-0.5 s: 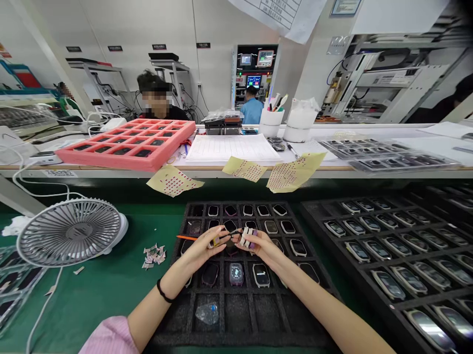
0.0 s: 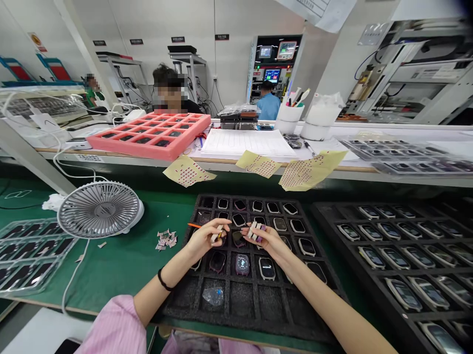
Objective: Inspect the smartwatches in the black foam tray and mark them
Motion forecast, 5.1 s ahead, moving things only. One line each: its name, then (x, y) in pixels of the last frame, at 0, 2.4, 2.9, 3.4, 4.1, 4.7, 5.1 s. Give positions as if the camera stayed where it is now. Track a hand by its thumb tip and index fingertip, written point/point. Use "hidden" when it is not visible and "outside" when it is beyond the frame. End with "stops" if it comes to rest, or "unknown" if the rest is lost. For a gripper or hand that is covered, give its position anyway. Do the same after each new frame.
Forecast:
silver smartwatch body: (217, 236) hidden hidden hidden (215, 251) stops

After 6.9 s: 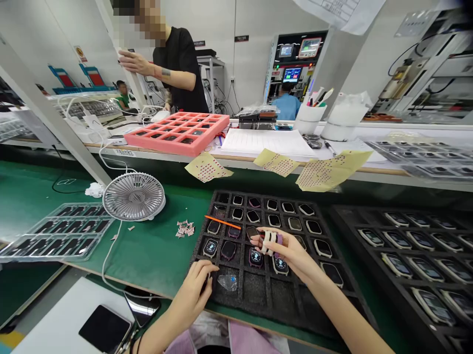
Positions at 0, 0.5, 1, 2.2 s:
orange stick tool: (223, 222) (223, 222) (223, 222) (229, 212)
stack of smartwatch bodies: (272, 243) (251, 279) (251, 288) hidden
silver smartwatch body: (205, 276) (203, 265) stops
left hand: (209, 277)/(219, 271) (245, 300)/(251, 265) (252, 299)/(262, 278) (222, 211)/(224, 213)
right hand: (264, 242)/(258, 230) (246, 278)/(239, 257) (280, 283)/(269, 273) (263, 292)/(259, 261)

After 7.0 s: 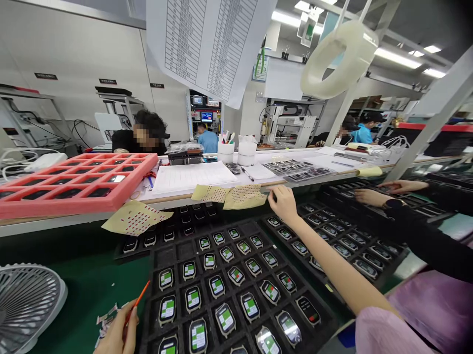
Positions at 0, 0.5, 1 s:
right hand: (269, 192)/(264, 191) (238, 168)/(238, 165) (254, 155)/(259, 159)

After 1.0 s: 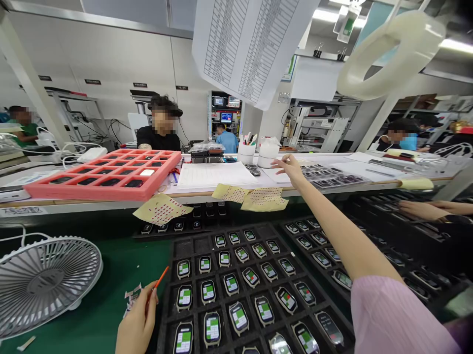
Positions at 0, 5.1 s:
right hand: (277, 156)/(282, 161) (331, 290)/(320, 280)

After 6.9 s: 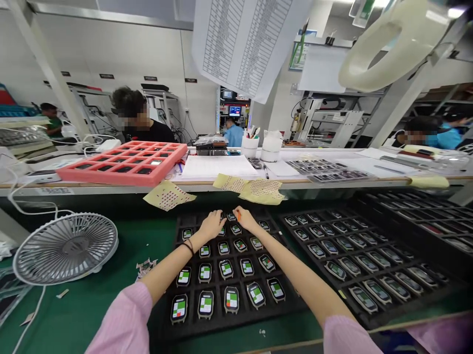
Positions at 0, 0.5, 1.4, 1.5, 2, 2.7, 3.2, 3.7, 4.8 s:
orange stick tool: (237, 211) (231, 211) (251, 213) (248, 213) (252, 217) (249, 220) (248, 220) (253, 218) (246, 223)
smartwatch with green test screen: (222, 216) (219, 217) (212, 217) stops
smartwatch with green test screen: (232, 216) (231, 216) (230, 211) (227, 210) (228, 213) (221, 215) (222, 216) (224, 216) (219, 215)
left hand: (226, 219)/(224, 214) (222, 213)/(219, 212) (215, 219)/(212, 208) (214, 220)/(213, 210) (213, 216)/(214, 214) (216, 218)/(213, 216) (214, 216)/(215, 216) (211, 215)/(214, 214) (215, 220)/(212, 214)
right hand: (232, 211)/(232, 215) (225, 211)/(227, 208) (233, 210)/(230, 204) (231, 212)/(228, 206) (230, 209)/(229, 210) (227, 217)/(224, 212) (227, 216)/(224, 213) (229, 213)/(226, 213) (224, 224)/(222, 214)

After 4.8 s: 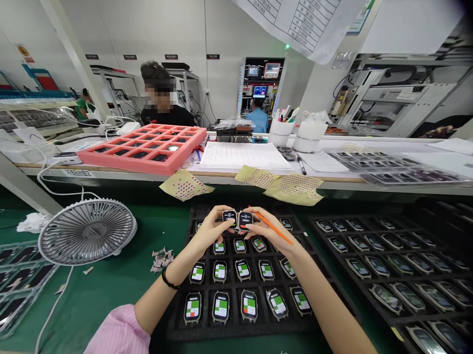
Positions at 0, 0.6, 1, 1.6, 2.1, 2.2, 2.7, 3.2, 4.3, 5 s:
right hand: (247, 226)/(244, 213) (248, 222)/(245, 213) stops

